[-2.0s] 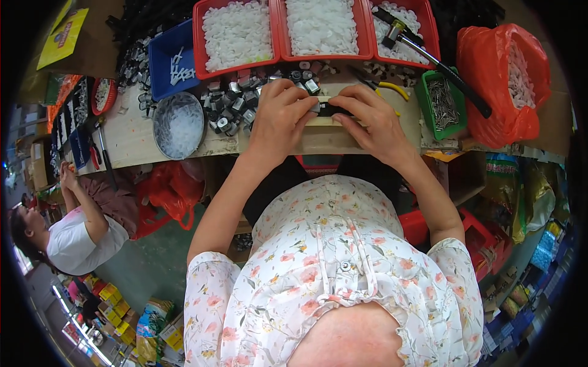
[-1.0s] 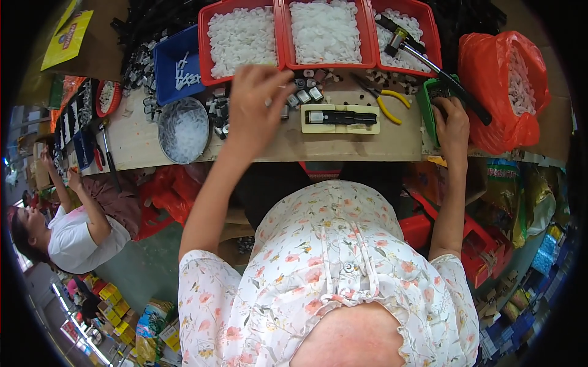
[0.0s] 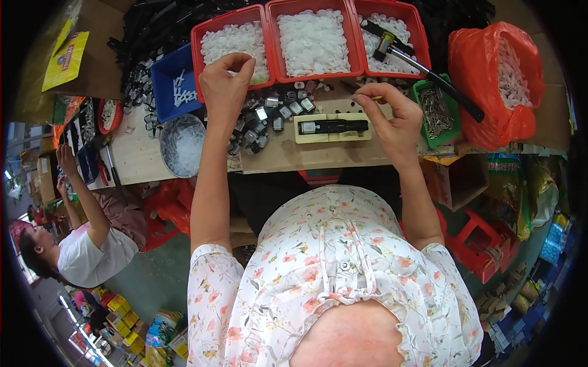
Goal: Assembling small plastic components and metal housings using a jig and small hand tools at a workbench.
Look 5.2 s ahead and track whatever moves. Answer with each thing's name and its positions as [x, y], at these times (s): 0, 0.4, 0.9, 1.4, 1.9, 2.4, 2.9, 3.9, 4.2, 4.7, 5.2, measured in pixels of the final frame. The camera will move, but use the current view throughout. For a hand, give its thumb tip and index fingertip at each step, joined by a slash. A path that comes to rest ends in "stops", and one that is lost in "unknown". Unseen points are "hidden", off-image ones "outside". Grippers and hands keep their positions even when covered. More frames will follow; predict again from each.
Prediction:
small white plastic gear: hidden [310, 90] [333, 101] [331, 105] [334, 116] [332, 122] [315, 127] [322, 127] stops
thin metal axle pin: [354, 99] [323, 92] [338, 101] [334, 107] [336, 119] [334, 123] [316, 128] hidden hidden hidden hidden
left hand: [251, 61]/[247, 59] [294, 87]/[303, 85] [316, 98]/[327, 97] [318, 110]/[325, 105] [329, 124]/[331, 120] [327, 130]/[324, 126] [311, 149]/[319, 134] [303, 79]/[307, 71] [295, 61]/[300, 61] [309, 61]/[308, 60] [321, 82]/[322, 79]
right hand: [362, 97]/[361, 91] [330, 91]/[329, 85] [342, 100]/[342, 92] [342, 108]/[343, 101] [342, 124]/[341, 114] [341, 123]/[339, 114] [330, 126]/[331, 119] [430, 109]/[432, 103] [428, 105]/[430, 102] [437, 109]/[439, 105] [360, 90]/[361, 84]

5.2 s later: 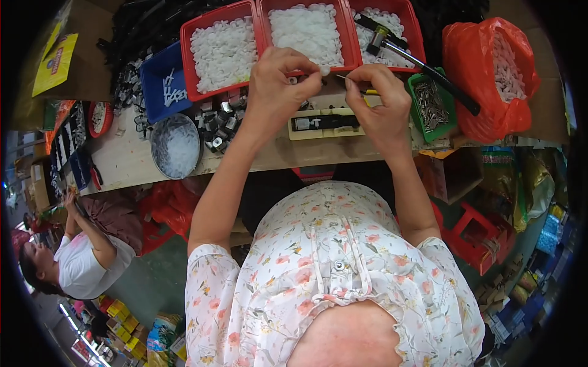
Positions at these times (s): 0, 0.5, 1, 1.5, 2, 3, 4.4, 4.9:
small white plastic gear: [324, 70] [333, 82] [332, 102] [327, 105] [321, 122] hidden hidden hidden
thin metal axle pin: [341, 76] [339, 84] [334, 102] [328, 103] [321, 122] hidden hidden hidden
left hand: [315, 77]/[315, 74] [324, 91]/[323, 84] [325, 106]/[324, 101] [324, 112]/[325, 112] [317, 138]/[314, 128] [323, 141]/[324, 126] [371, 56]/[375, 52] [390, 83]/[390, 78]
right hand: [354, 84]/[356, 78] [346, 91]/[350, 86] [339, 102]/[340, 96] [338, 110]/[338, 103] [334, 122]/[334, 116] [406, 99]/[409, 93] [422, 102]/[426, 101] [409, 85]/[408, 82]

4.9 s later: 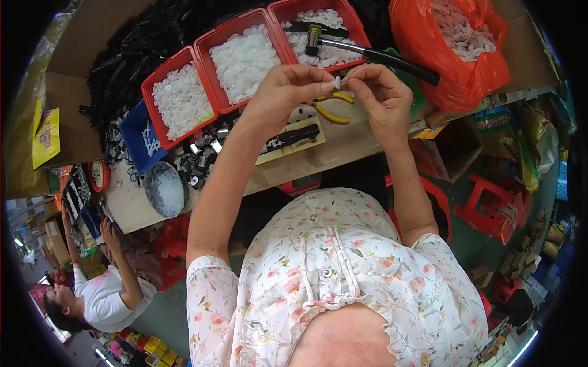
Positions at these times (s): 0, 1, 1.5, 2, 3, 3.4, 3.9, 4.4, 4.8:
small white plastic gear: [337, 83] [328, 99] [315, 114] [301, 128] [283, 140] [283, 141] [282, 140] hidden hidden
thin metal axle pin: [343, 83] [330, 99] [317, 114] [303, 125] [284, 140] [283, 139] [281, 138] hidden hidden
left hand: [331, 85]/[332, 79] [317, 101]/[325, 101] [313, 119]/[312, 110] [302, 141]/[297, 124] [288, 161]/[285, 146] [287, 161]/[285, 144] [284, 163]/[286, 145] [277, 164]/[275, 143] [161, 145]/[157, 139]
right hand: [350, 81]/[350, 77] [335, 98]/[336, 91] [322, 121]/[322, 112] [310, 132]/[309, 125] [298, 137]/[294, 131] [297, 139]/[291, 130] [299, 142]/[290, 134] [458, 40]/[455, 31] [464, 38]/[463, 25]

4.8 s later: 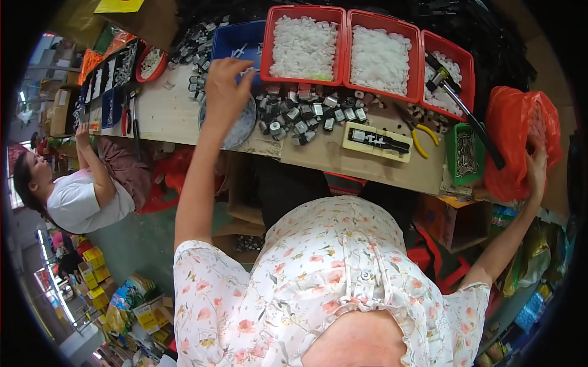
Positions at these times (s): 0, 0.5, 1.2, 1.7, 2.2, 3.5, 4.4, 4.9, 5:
flat white plastic lever: hidden hidden [551, 141] [545, 137] [374, 140] [401, 145] stops
small white plastic cross-shaped shaft: hidden hidden [231, 98] [241, 110] [325, 118] [371, 137] hidden hidden hidden
left hand: [253, 73]/[252, 65] [237, 70]/[234, 64] [230, 100]/[229, 93] [241, 113]/[240, 106] [320, 123]/[320, 115] [365, 143]/[366, 124] [380, 147]/[383, 141] [382, 144]/[384, 134] [382, 141]/[382, 130]
right hand: [527, 145]/[531, 135] [529, 150]/[534, 136] [549, 152]/[551, 140] [543, 148]/[547, 135] [385, 145]/[381, 138] [405, 157]/[410, 142] [399, 159]/[402, 142] [459, 83]/[460, 73] [459, 79]/[459, 75]

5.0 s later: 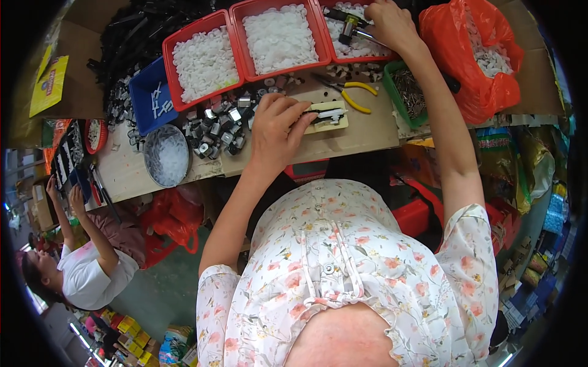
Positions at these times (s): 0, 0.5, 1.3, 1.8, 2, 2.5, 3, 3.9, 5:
small mallet with black grip: [403, 53] [403, 53] [403, 53] [403, 53] [403, 53] [403, 53] [400, 66] [334, 111] [352, 129]
long black plastic housing cover: [350, 18] [354, 3] [306, 111] [304, 119] [304, 119] [312, 116] stops
left hand: [310, 117]/[306, 106] [281, 87]/[277, 73] [277, 106]/[272, 85] [260, 112]/[255, 98] [269, 114]/[263, 99] [306, 132]/[310, 114] [305, 133]/[310, 113] [321, 149]/[321, 126] [301, 140]/[301, 122]
right hand: [372, 20]/[370, 16] [380, 19]/[377, 11] [328, 118]/[324, 100] [326, 125]/[323, 109] [325, 124]/[321, 108] [359, 70]/[358, 54] [391, 80]/[386, 62] [348, 119]/[342, 100] [354, 134]/[351, 114]

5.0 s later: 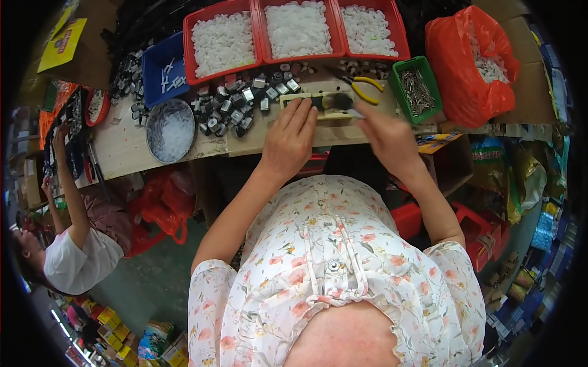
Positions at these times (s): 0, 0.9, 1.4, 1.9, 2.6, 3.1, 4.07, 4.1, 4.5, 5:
small mallet with black grip: [363, 116] [421, 66] [415, 58] stops
yellow-handled pliers: [355, 83] [355, 83] [355, 83] [357, 85] [369, 90] [359, 109] [364, 89] [364, 88] [361, 85] [360, 82]
black plastic housing base with motor: [318, 106] [318, 106] [318, 103] [290, 79] [305, 97] [312, 106] hidden hidden hidden hidden
long black plastic housing cover: [318, 103] [318, 103] [319, 103] [286, 81] [301, 99] [310, 109] hidden hidden hidden hidden
left hand: [308, 127]/[311, 109] [320, 121]/[323, 102] [322, 114]/[329, 92] [301, 66]/[295, 63] [322, 96]/[309, 91] [323, 114]/[317, 108] [235, 194]/[230, 188] [239, 187]/[235, 181] [266, 5]/outside outside
right hand: [362, 123]/[361, 104] [414, 66]/[416, 54] [401, 50]/[403, 43] [365, 99]/[364, 86] [382, 107]/[377, 95] [371, 122]/[372, 118] [373, 110]/[367, 99] [373, 108]/[368, 97] [369, 107]/[366, 89] [367, 109]/[363, 89]

